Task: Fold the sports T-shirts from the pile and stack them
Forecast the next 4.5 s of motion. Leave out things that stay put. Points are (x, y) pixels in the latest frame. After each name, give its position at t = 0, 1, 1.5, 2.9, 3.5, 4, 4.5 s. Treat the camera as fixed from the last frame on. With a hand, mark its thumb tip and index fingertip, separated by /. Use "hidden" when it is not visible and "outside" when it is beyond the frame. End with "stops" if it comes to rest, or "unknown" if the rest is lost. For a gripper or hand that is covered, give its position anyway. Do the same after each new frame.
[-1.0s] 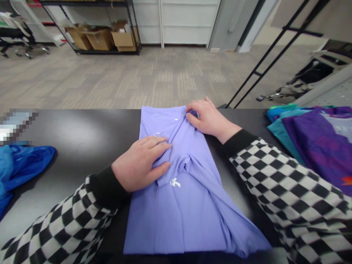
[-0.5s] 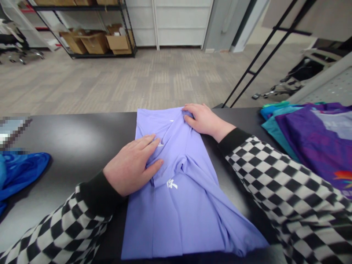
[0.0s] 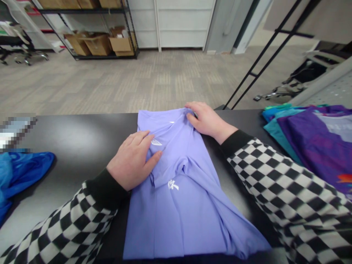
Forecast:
lavender sports T-shirt: (177, 183) (176, 183) (175, 183) (177, 186) (170, 184) (170, 186) (164, 178)
left hand: (159, 152)/(157, 138) (139, 138)/(137, 141) (139, 137)/(138, 140) outside outside outside (170, 261)/(161, 250)
right hand: (188, 116)/(182, 110) (188, 113)/(183, 111) (188, 114)/(183, 112) (179, 123)/(175, 120) stops

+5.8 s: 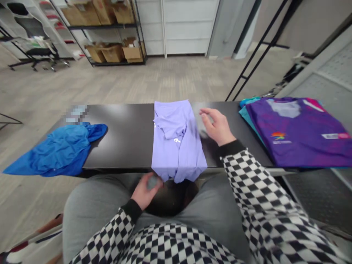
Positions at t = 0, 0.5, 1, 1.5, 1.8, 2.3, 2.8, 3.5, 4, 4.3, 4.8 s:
lavender sports T-shirt: (177, 145) (177, 149) (176, 165) (177, 185) (176, 213) (167, 199) (173, 146) (176, 143) stops
left hand: (157, 184)/(154, 175) (168, 177)/(162, 168) (162, 203)/(165, 196) (149, 238)/(150, 203) outside (119, 224)/(135, 226) (157, 116)/(158, 118) (149, 118)/(151, 117) (147, 135)/(149, 131) (144, 138)/(147, 134) (158, 175)/(163, 166)
right hand: (203, 117)/(198, 113) (194, 179)/(197, 174) (180, 205)/(181, 193) (203, 248)/(208, 211) outside (231, 243)/(216, 232) (192, 114)/(191, 115) (202, 115)/(202, 114) (250, 188)/(245, 181) (253, 176)/(250, 166) (247, 183)/(247, 169)

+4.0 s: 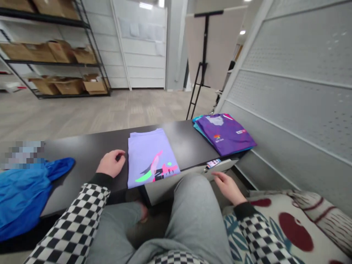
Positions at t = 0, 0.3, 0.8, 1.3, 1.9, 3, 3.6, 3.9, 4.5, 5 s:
lavender sports T-shirt: (151, 156) (151, 156) (151, 156) (152, 157) (152, 156) (152, 243) (149, 170) (149, 169) (148, 161) (146, 156)
left hand: (122, 157)/(124, 154) (120, 160)/(122, 157) (139, 192)/(143, 181) (137, 192)/(144, 180) (131, 186)/(136, 180) (98, 237)/(112, 240) (127, 153)/(125, 157) (129, 145)/(125, 147) (130, 127)/(129, 125) (144, 142)/(143, 134)
right hand: (212, 177)/(209, 174) (214, 170)/(210, 163) (212, 176)/(209, 166) (215, 165)/(216, 158) (180, 188)/(171, 177) (195, 209)/(191, 207) (164, 147)/(163, 148) (159, 139)/(161, 139) (158, 125)/(159, 124) (162, 123)/(160, 119)

